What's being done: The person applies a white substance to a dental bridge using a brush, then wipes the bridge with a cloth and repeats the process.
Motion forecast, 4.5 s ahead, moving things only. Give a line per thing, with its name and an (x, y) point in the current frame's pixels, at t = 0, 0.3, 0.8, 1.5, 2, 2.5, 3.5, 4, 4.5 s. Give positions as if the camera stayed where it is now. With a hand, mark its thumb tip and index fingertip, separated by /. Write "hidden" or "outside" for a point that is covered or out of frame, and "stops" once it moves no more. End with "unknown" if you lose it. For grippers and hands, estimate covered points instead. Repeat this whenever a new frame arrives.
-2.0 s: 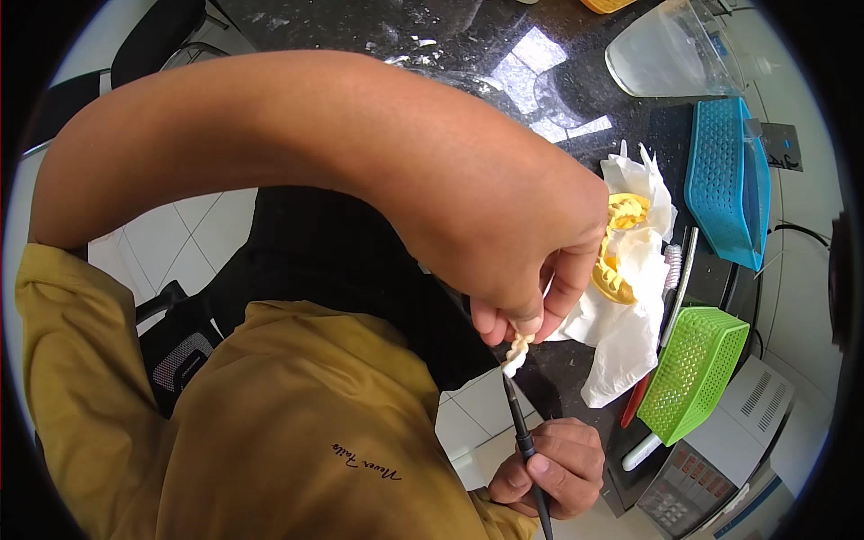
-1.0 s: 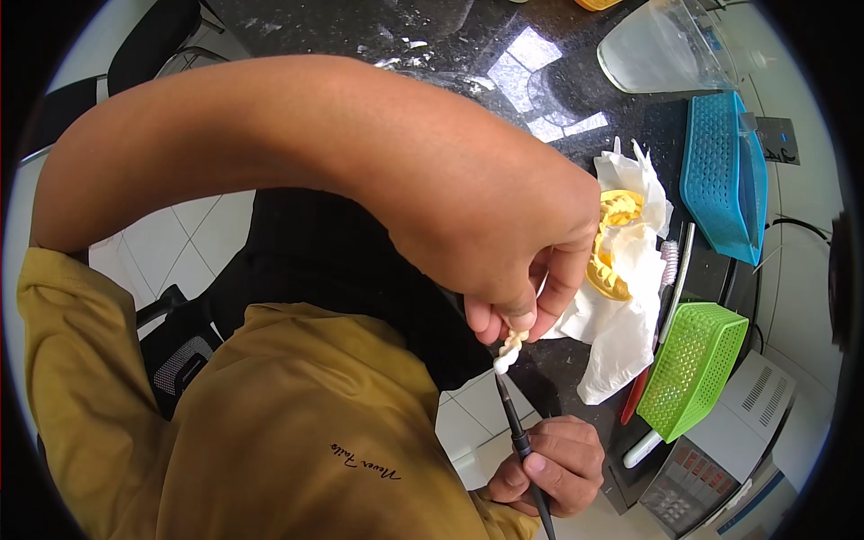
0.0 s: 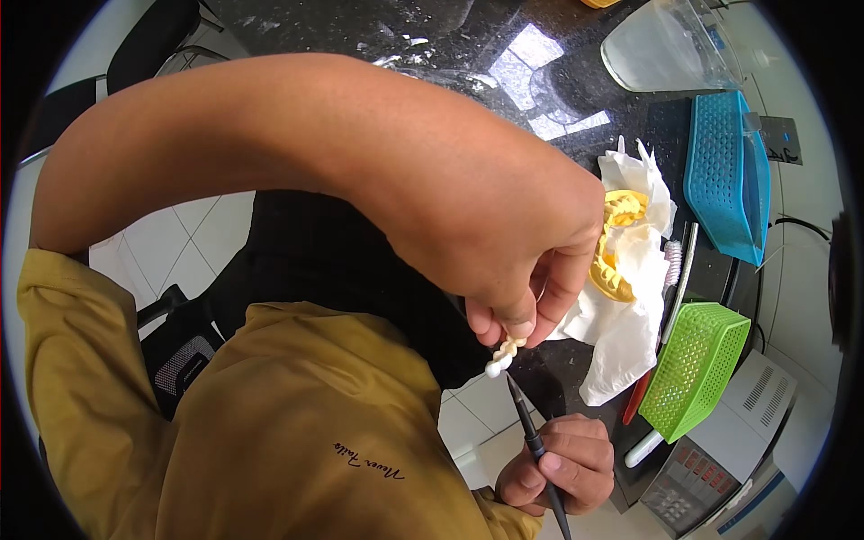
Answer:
left hand: (571, 327)/(561, 336) (517, 313)/(509, 317) unknown

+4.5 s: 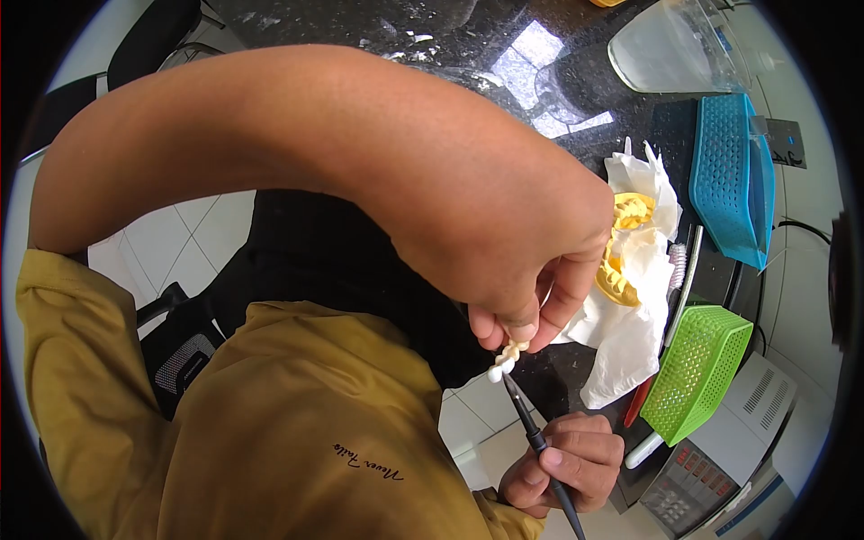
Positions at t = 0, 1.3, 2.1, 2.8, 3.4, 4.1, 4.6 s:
small white and beige dental bridge: hidden (569, 374) (584, 368) hidden hidden (532, 375) (587, 403)
thin black brush: (541, 448) (638, 445) (618, 444) (614, 445) (610, 452) (638, 496) (669, 518)
crumpled white tissue: (632, 325) (632, 325) (627, 313) (619, 311) (616, 313) (604, 343) (604, 343)
right hand: (516, 458)/(546, 449) (571, 383)/(634, 367) (563, 395)/(586, 369) (556, 394)/(582, 373) (553, 399)/(571, 383) (606, 451)/(634, 402) (670, 460)/(695, 440)

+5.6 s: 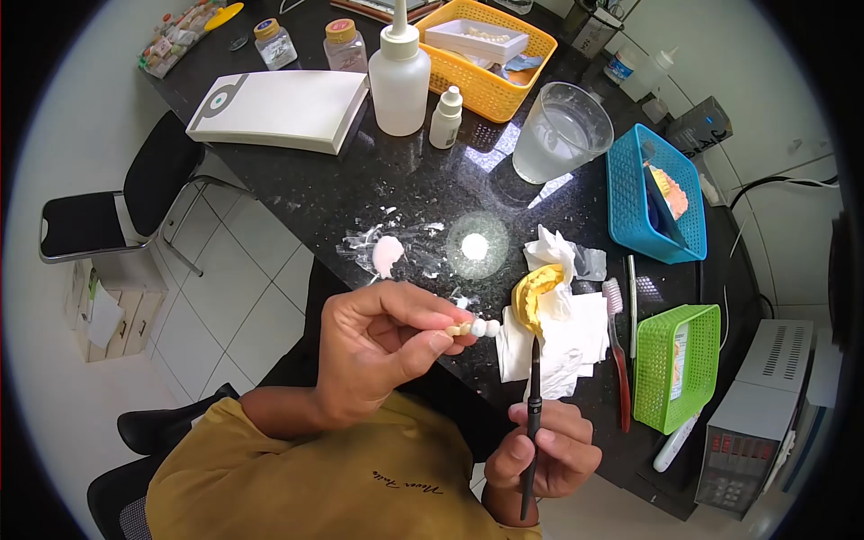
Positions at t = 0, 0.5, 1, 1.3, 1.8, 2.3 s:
small white and beige dental bridge: (474, 328) (475, 331) (547, 385) (586, 434) (599, 439) (590, 440)
thin black brush: (533, 425) (663, 424) (603, 342) hidden hidden hidden
left hand: (441, 327)/(437, 321) (442, 337)/(444, 326) (562, 363)/(566, 358) (602, 421)/(608, 399) (627, 428)/(633, 392) (622, 429)/(623, 402)
right hand: (506, 425)/(549, 426) (651, 410)/(662, 389) (646, 360)/(668, 337) (625, 419)/(639, 411) (619, 422)/(637, 418) (615, 429)/(628, 427)

